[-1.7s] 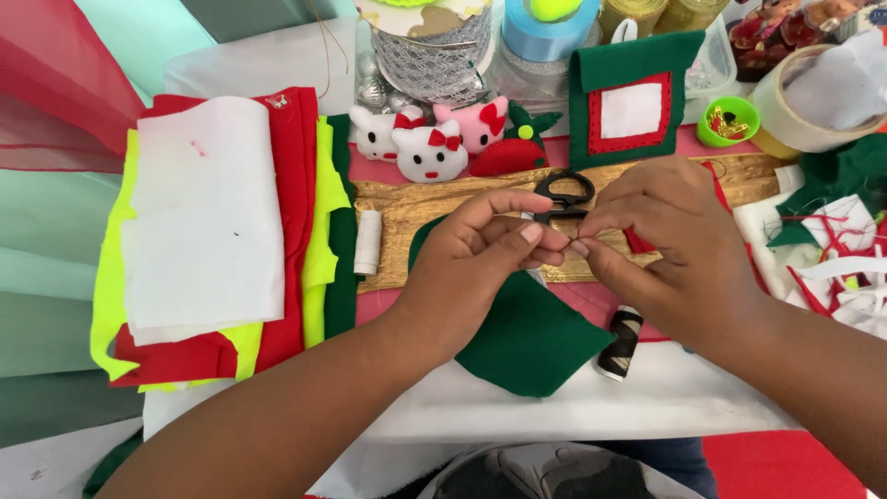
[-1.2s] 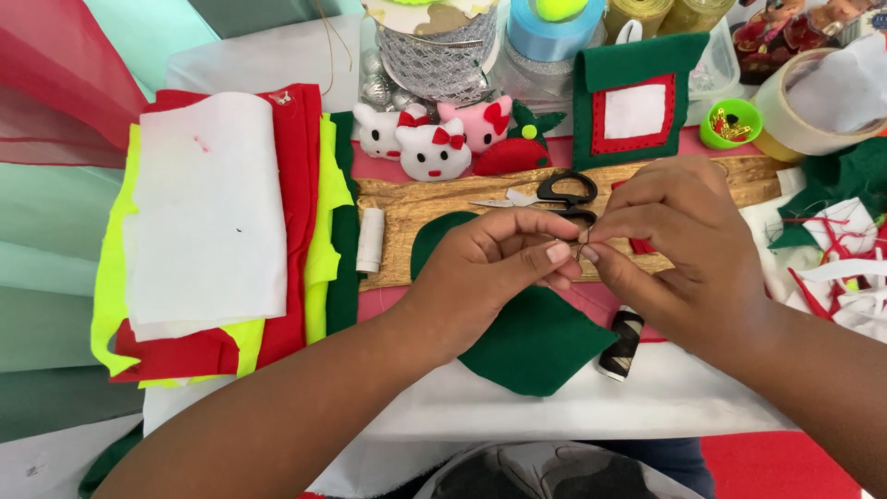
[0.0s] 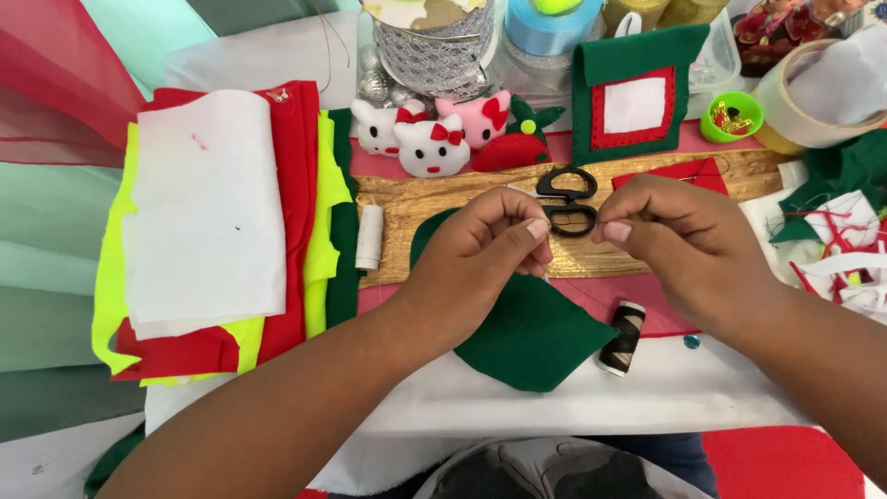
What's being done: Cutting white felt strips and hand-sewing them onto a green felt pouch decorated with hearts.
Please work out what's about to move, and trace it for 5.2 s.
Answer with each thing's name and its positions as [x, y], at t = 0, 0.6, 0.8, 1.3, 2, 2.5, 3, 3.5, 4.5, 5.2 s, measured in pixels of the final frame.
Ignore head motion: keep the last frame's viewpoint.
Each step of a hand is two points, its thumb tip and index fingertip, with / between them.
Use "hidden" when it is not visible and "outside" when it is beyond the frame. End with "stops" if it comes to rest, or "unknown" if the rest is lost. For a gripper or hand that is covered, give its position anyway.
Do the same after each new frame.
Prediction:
black sewing thread: [572, 230] [584, 229] [591, 230] [595, 233] [572, 249] [566, 241] [561, 236] [558, 236] [556, 222] [557, 227]
left hand: [542, 226]/[545, 239] [531, 218]/[538, 227] [529, 217]/[539, 227] [524, 214]/[534, 224] [555, 238]/[556, 245] [550, 229]/[551, 240] [546, 228]/[546, 235] [539, 224]/[541, 237] [534, 215]/[538, 221] [533, 215]/[537, 229]
right hand: [611, 226]/[596, 234] [627, 232]/[616, 245] [630, 236]/[620, 249] [631, 241]/[625, 254] [599, 219]/[568, 217] [581, 244]/[567, 247] [577, 241]/[567, 252] [575, 242]/[564, 253] [584, 234]/[564, 242] [577, 231]/[572, 245]

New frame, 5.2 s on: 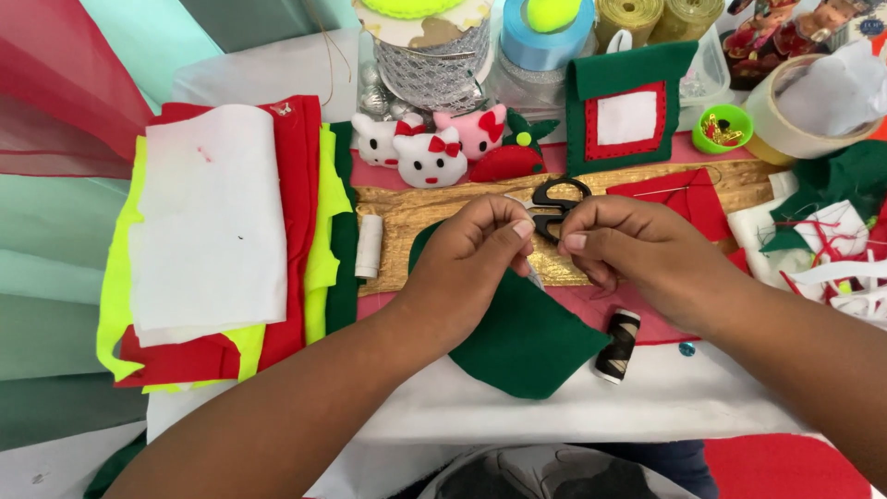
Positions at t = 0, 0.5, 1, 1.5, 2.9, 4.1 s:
left hand: [525, 225]/[529, 239] [518, 219]/[524, 225] [537, 233]/[554, 219] [538, 233]/[556, 227] [549, 256]/[562, 244] [549, 252]/[549, 244]
right hand: [568, 240]/[564, 254] [578, 232]/[569, 246] [577, 228]/[567, 231] [571, 259]/[553, 254] [594, 235]/[590, 219] [567, 270]/[557, 260]

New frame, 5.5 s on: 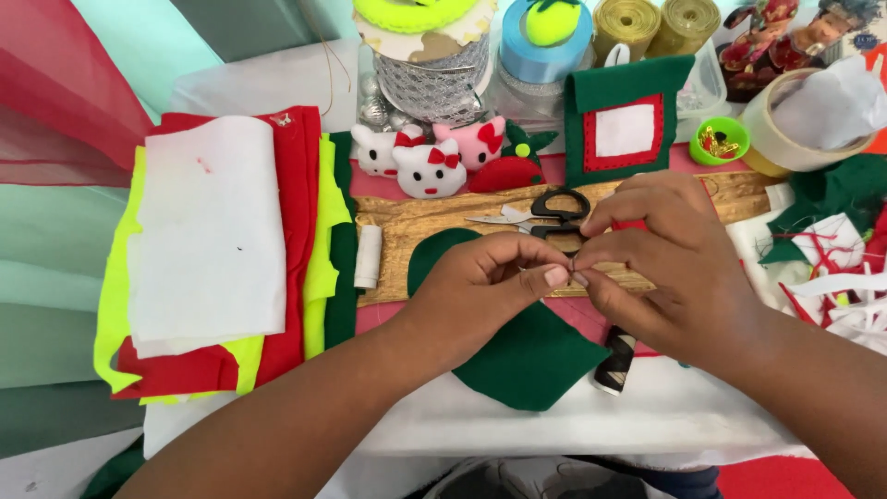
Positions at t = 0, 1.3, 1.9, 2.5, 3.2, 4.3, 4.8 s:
black sewing thread: [571, 266] [580, 250] [550, 256] [568, 246] [567, 268] [558, 249] [562, 255]
left hand: [563, 272]/[569, 269] [535, 249]/[535, 256] [523, 254]/[523, 268] [540, 249]/[552, 239] [566, 291]/[581, 277] [550, 266]/[562, 255] [560, 276]/[573, 271]
right hand: [576, 272]/[580, 262] [647, 253]/[627, 253] [573, 263]/[559, 277] [591, 245]/[580, 250] [588, 263]/[575, 246] [577, 271]/[570, 263] [582, 271]/[564, 257]

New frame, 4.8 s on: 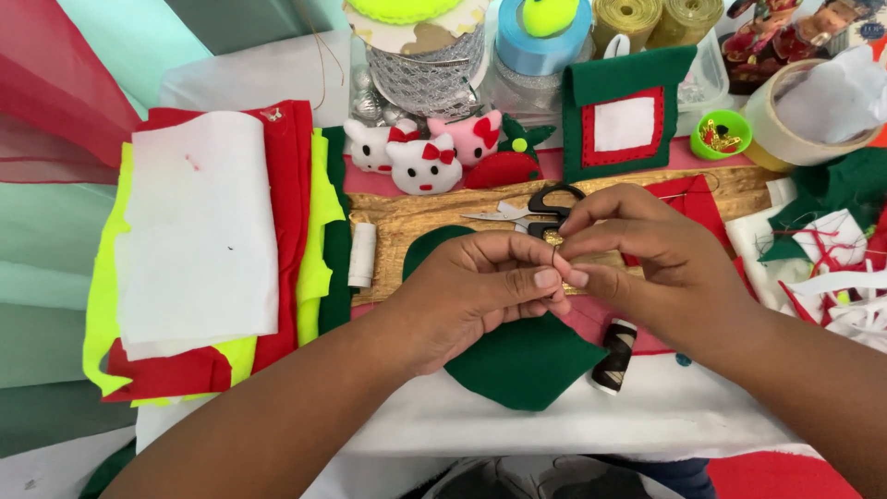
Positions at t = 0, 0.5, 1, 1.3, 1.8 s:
left hand: [555, 278]/[568, 273] [554, 280]/[560, 266] [551, 280]/[554, 265] [551, 280]/[554, 265] [551, 273]/[559, 245]

